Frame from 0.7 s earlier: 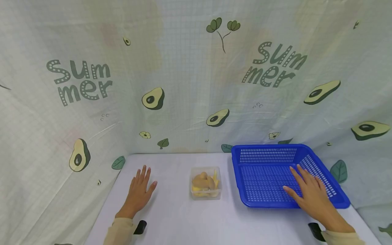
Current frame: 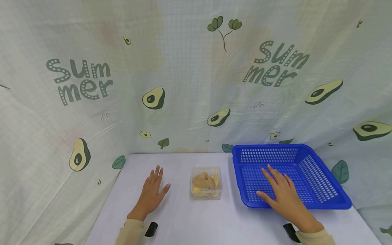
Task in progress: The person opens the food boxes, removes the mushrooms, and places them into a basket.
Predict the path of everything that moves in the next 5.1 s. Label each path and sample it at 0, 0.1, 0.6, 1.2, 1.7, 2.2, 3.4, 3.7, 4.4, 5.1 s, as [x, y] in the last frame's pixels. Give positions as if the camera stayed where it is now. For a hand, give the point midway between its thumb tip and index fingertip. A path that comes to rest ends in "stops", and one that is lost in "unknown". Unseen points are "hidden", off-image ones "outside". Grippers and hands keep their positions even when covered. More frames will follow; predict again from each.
left hand: [166, 180] [169, 180] [181, 184] [192, 189] [195, 189] stops
right hand: [262, 183] [258, 184] [236, 189] [215, 193] [210, 194] stops

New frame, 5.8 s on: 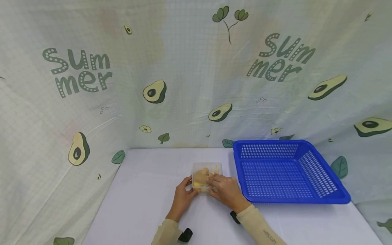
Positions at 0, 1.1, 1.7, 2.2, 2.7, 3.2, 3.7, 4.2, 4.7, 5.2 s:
right hand: [209, 187] [216, 169] [221, 162] [220, 158] [219, 156] [219, 157] [216, 157] [215, 164] [200, 179] [198, 181]

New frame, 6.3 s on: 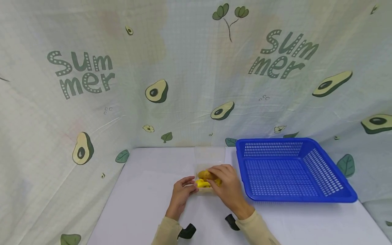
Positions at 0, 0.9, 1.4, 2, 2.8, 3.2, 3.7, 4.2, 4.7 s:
brown thick-stemmed mushroom: [208, 175] [263, 172] [265, 184] [270, 174] stops
right hand: [209, 178] [260, 170] [267, 171] [237, 180] [223, 182] stops

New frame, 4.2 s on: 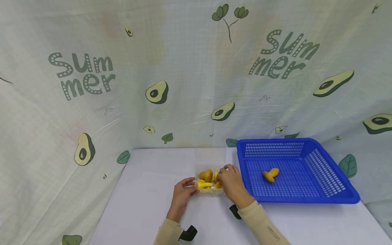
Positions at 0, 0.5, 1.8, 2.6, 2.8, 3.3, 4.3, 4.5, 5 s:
small yellow chanterelle mushroom: [217, 178] [219, 174] [285, 186] stops
brown flat-capped mushroom: [206, 176] [206, 176] [206, 176] [206, 176] [206, 176] [206, 176] [209, 174] [213, 173] [224, 172]
right hand: [221, 182] [223, 183] [253, 180] [214, 181] [211, 179] [208, 178] [218, 182] [222, 183] [234, 185]

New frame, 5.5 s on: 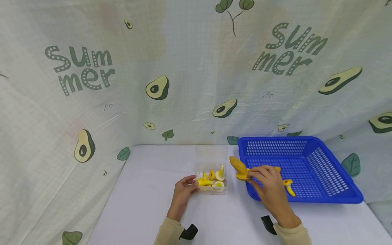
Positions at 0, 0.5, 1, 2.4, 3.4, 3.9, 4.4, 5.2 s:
brown flat-capped mushroom: [240, 169] [260, 165] [271, 163] [265, 192] stops
yellow trumpet-shaped mushroom: [205, 182] [205, 182] [205, 182] [206, 182] [207, 178] [226, 173] [258, 168] [276, 191]
right hand: [251, 182] [270, 179] [279, 175] [211, 183] [211, 180] [232, 175] [265, 172] [240, 179]

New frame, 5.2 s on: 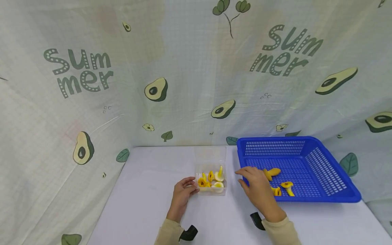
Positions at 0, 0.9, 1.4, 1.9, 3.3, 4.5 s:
yellow curved-stem mushroom: [203, 181] [203, 181] [202, 182] [202, 182] [202, 175] [256, 166]
right hand: [239, 179] [208, 182] [202, 184] [202, 184] [205, 181] [263, 174]

